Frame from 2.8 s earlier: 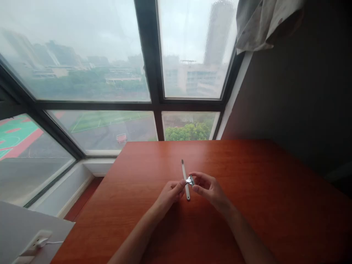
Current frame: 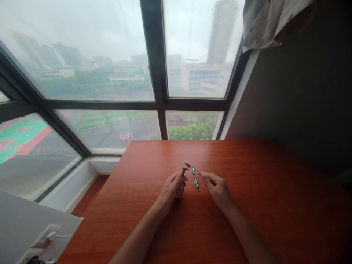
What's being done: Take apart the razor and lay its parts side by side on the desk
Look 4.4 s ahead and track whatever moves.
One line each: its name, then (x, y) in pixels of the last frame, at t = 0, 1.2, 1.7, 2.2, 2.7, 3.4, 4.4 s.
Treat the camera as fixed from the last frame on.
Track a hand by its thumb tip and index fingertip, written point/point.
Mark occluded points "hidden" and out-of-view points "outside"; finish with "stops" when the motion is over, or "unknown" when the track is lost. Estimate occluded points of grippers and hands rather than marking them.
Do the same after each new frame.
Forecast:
left hand: (182, 173)/(186, 181) (181, 173)/(183, 174) (181, 173)/(182, 175) (181, 173)/(181, 173) (180, 173)/(181, 172) (181, 174)/(181, 173) (182, 173)/(185, 174)

